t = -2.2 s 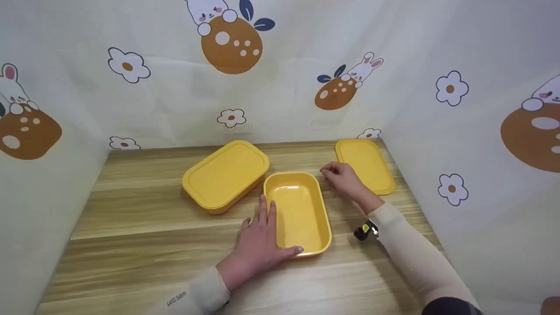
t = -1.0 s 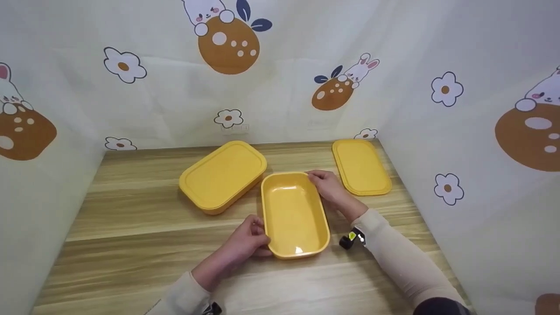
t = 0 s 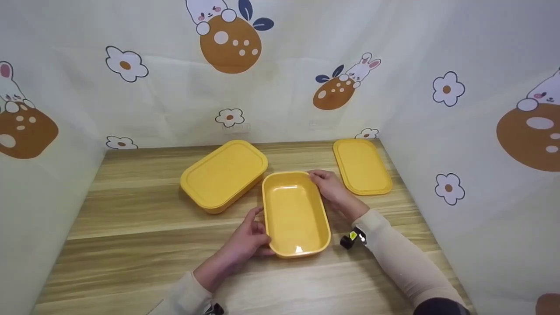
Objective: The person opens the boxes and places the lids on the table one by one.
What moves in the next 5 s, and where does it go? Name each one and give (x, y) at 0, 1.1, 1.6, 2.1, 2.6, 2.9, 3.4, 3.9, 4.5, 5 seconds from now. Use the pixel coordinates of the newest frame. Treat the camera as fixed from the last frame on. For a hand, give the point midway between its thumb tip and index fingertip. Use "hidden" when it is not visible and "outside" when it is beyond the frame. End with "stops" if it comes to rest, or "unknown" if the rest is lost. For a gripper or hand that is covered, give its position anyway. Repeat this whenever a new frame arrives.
open yellow plastic box: (296, 214) (295, 205) (296, 203) (297, 201) (300, 197) (300, 195) (301, 191) (303, 187) (306, 184) (308, 181)
left hand: (265, 225) (262, 214) (263, 212) (264, 208) (267, 205) (268, 203) (268, 199) (271, 195) (273, 191) (276, 188)
right hand: (303, 178) (307, 171) (308, 168) (310, 166) (313, 165) (314, 164) (314, 160) (317, 156) (319, 153) (321, 151)

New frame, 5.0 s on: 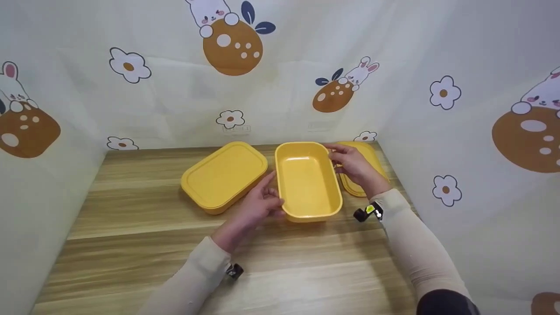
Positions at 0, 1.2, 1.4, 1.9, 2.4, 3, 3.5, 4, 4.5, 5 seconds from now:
open yellow plastic box: (308, 182) (311, 175) (312, 175) (314, 172) (316, 169) (318, 166) stops
left hand: (276, 189) (282, 182) (282, 181) (285, 179) (287, 176) (290, 173) stops
right hand: (320, 153) (324, 149) (324, 148) (327, 148) (329, 146) (331, 145) stops

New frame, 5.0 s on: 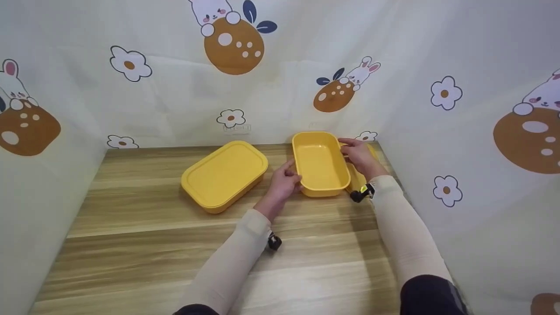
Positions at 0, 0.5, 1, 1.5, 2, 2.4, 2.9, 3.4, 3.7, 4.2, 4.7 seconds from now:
left hand: (294, 171) (295, 172) (296, 172) (296, 172) (296, 173) (294, 181) (283, 189) (260, 194) (248, 198) (243, 201) (224, 187)
right hand: (336, 147) (336, 148) (336, 149) (336, 151) (339, 150) (345, 148) (325, 157) (303, 177) (295, 185) (288, 188) (274, 183)

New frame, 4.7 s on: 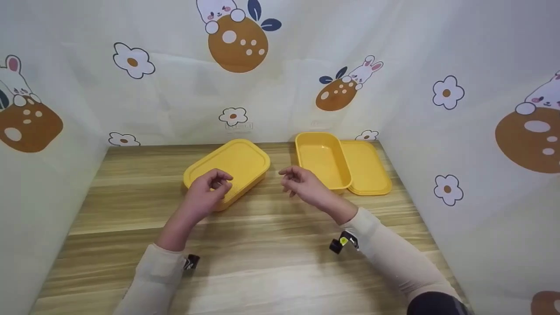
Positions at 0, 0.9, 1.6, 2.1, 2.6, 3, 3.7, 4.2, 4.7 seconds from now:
yellow plastic box with lid: (227, 174) (228, 174) (229, 174) (229, 174) (229, 174) (229, 174) (228, 171) (231, 173) (238, 177)
left hand: (227, 185) (187, 166) (192, 166) (193, 165) (194, 165) (193, 165) (191, 163) (194, 171) (201, 181)
right hand: (277, 181) (266, 162) (258, 162) (258, 162) (258, 162) (258, 162) (258, 158) (262, 157) (268, 154)

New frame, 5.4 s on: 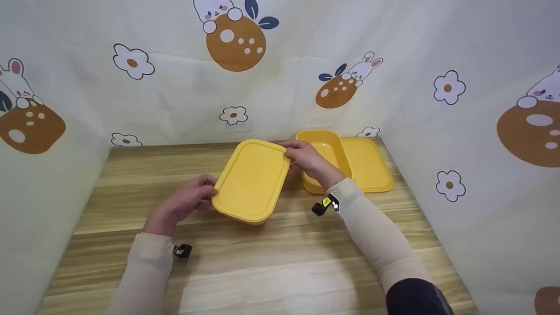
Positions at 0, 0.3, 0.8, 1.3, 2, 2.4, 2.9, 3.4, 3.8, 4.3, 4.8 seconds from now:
yellow plastic box with lid: (252, 181) (257, 185) (265, 193) (271, 204) (272, 211) (273, 214) stops
left hand: (215, 193) (220, 199) (230, 214) (237, 229) (238, 238) (239, 239) (241, 239) (243, 239) (243, 240) (244, 239) (236, 214)
right hand: (276, 153) (279, 155) (281, 158) (281, 166) (280, 173) (281, 175) (284, 176) (284, 177) (285, 177) (285, 176) (285, 184)

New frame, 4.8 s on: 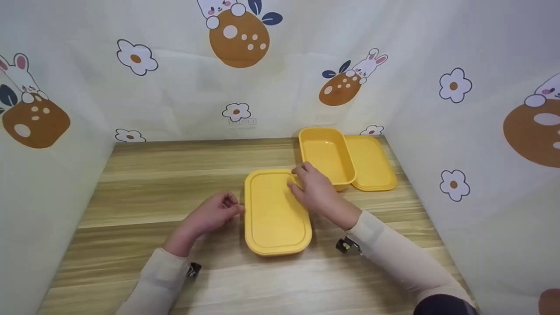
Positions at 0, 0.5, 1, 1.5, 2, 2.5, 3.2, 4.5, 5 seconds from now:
left hand: (237, 211) (238, 186) (245, 175) (248, 177) (253, 175) (262, 175) stops
right hand: (287, 181) (288, 207) (284, 222) stops

